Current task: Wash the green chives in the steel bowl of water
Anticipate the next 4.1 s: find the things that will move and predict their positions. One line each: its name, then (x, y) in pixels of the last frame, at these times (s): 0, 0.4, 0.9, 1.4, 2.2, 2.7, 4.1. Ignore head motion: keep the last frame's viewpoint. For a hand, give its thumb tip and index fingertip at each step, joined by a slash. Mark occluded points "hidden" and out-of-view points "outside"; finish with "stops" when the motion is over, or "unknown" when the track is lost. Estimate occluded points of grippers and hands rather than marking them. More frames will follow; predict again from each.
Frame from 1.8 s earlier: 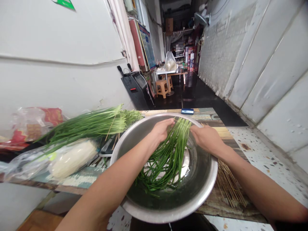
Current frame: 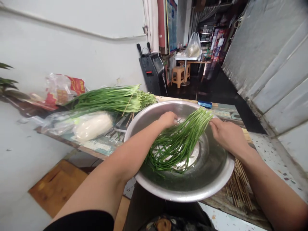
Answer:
left hand: (175, 126)/(175, 122) (175, 121)/(175, 120) (172, 116)/(172, 118) (171, 122)/(172, 121) (176, 124)/(177, 123) (170, 124)/(172, 123) (191, 113)/(193, 110)

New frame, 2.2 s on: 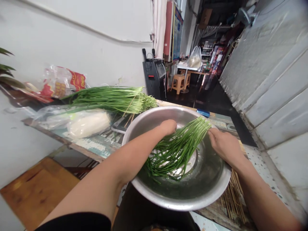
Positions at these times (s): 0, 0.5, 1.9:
left hand: (174, 129)/(175, 128) (169, 129)/(170, 128) (191, 120)/(193, 117)

